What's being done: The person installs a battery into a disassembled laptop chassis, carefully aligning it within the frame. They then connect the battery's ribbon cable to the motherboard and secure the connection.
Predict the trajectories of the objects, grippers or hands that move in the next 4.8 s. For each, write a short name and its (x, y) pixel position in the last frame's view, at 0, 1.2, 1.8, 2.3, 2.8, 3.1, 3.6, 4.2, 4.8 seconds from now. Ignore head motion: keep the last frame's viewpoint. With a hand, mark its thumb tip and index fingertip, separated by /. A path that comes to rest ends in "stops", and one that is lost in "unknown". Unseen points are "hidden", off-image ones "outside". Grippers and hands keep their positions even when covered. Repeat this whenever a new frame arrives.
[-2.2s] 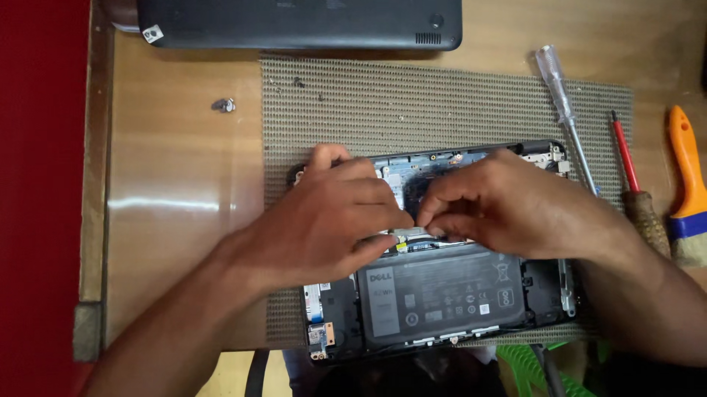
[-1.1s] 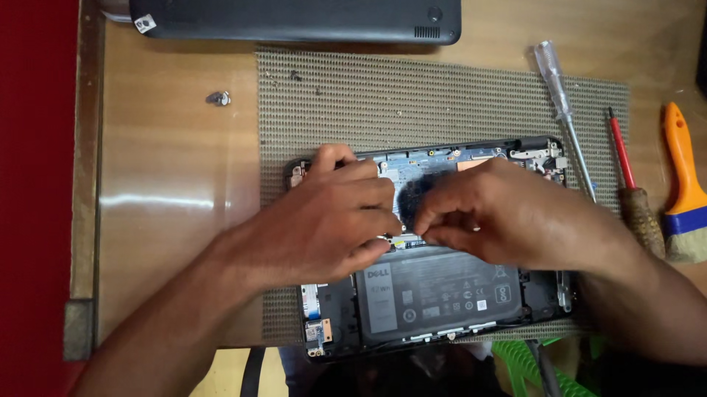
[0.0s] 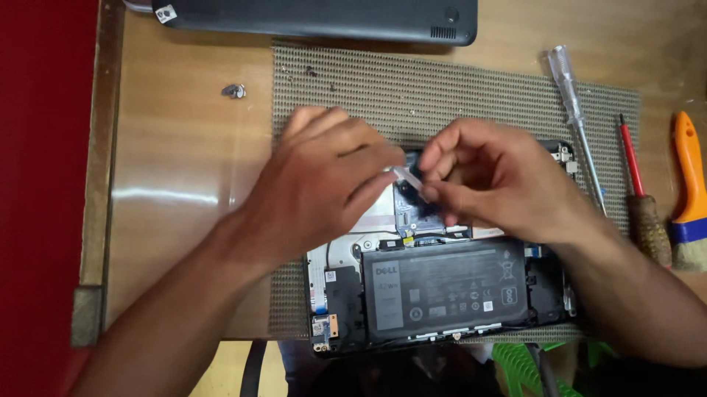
small silver metal bracket: (409, 179) (427, 147) (409, 157) (409, 141) (360, 86) (383, 115) (360, 194) (341, 202) (340, 198)
left hand: (398, 177)/(402, 165) (412, 218)/(423, 147) (395, 155)/(396, 151) (390, 153)/(391, 140) (332, 117)/(344, 93) (363, 144)/(345, 97) (359, 163)/(332, 112) (338, 119)/(329, 104) (323, 118)/(325, 122)
right hand: (434, 195)/(425, 176) (433, 160)/(441, 140) (434, 166)/(426, 149) (443, 151)/(436, 118) (486, 270)/(484, 255) (437, 159)/(413, 128) (369, 181)/(364, 194) (352, 204)/(354, 211) (343, 195)/(347, 201)

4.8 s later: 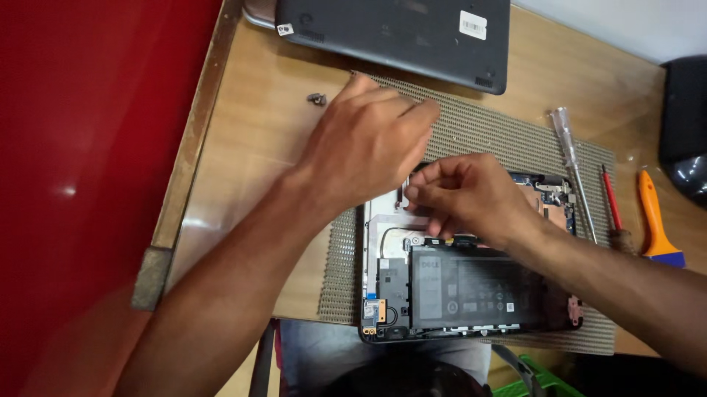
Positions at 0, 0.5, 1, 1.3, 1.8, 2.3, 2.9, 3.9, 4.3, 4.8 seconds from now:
small silver metal bracket: (403, 195) (402, 198) (400, 196) (401, 193) (403, 192) (379, 206) (371, 208) stops
left hand: (414, 124)/(416, 127) (416, 128)/(412, 139) (418, 129)/(410, 144) (417, 130)/(408, 138) (397, 121)/(395, 130) (393, 110)/(393, 117) (399, 118)/(395, 128) (387, 105)/(385, 119) (388, 103)/(379, 122) (392, 104)/(381, 121)
right hand: (407, 193)/(409, 199) (405, 194)/(410, 197) (400, 196)/(415, 189) (401, 194)/(427, 185) (407, 196)/(420, 185) (381, 212)/(411, 202) (374, 212)/(408, 197) (370, 236)/(373, 179) (365, 232)/(360, 182) (366, 225)/(373, 184)

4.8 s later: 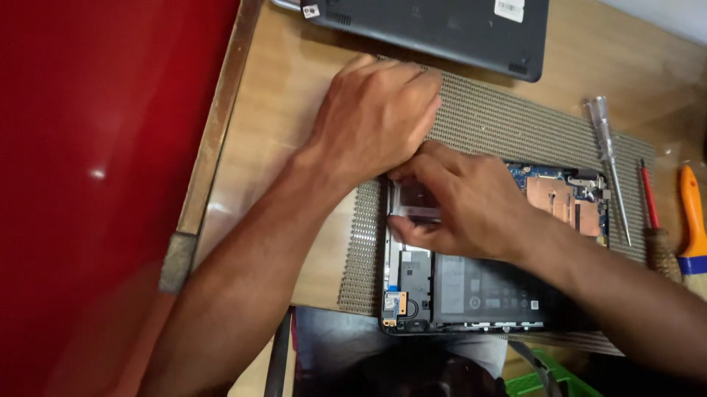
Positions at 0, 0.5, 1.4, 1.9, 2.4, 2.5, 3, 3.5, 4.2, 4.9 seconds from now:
small silver metal bracket: (394, 200) (399, 196) (588, 150) (681, 126) (670, 127) (674, 130) (681, 168) (657, 187) (617, 229) (622, 240)
left hand: (425, 92)/(413, 110) (429, 94)/(415, 101) (431, 100)/(428, 99) (496, 177)/(482, 191) unknown
right hand: (392, 217)/(401, 176) (404, 201)/(404, 188) (591, 154)/(589, 130) (673, 131)/(678, 125) (663, 140)/(671, 126) (669, 146)/(683, 130) (671, 182)/(676, 167) (648, 196)/(648, 199) (618, 219)/(617, 221) (617, 232)/(624, 234)

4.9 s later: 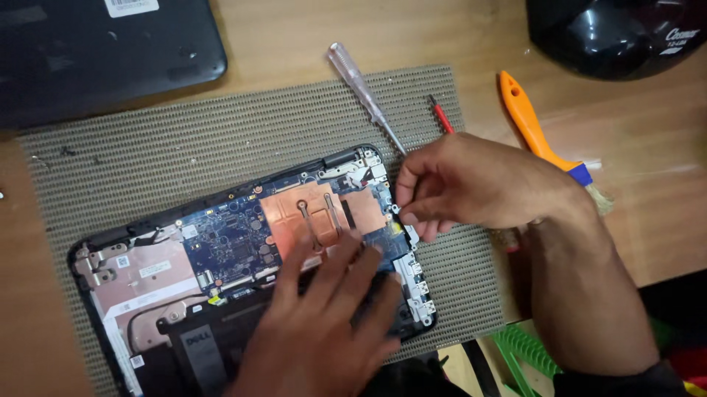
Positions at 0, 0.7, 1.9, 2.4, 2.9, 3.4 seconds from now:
small silver metal bracket: (409, 228) (410, 228) (402, 202) (400, 205) stops
left hand: (398, 338)/(392, 281) (429, 339)/(415, 289) (433, 329)/(411, 299) stops
right hand: (401, 219)/(410, 218) (402, 217)/(410, 221) (402, 197)/(402, 190) (398, 198)/(397, 188) stops

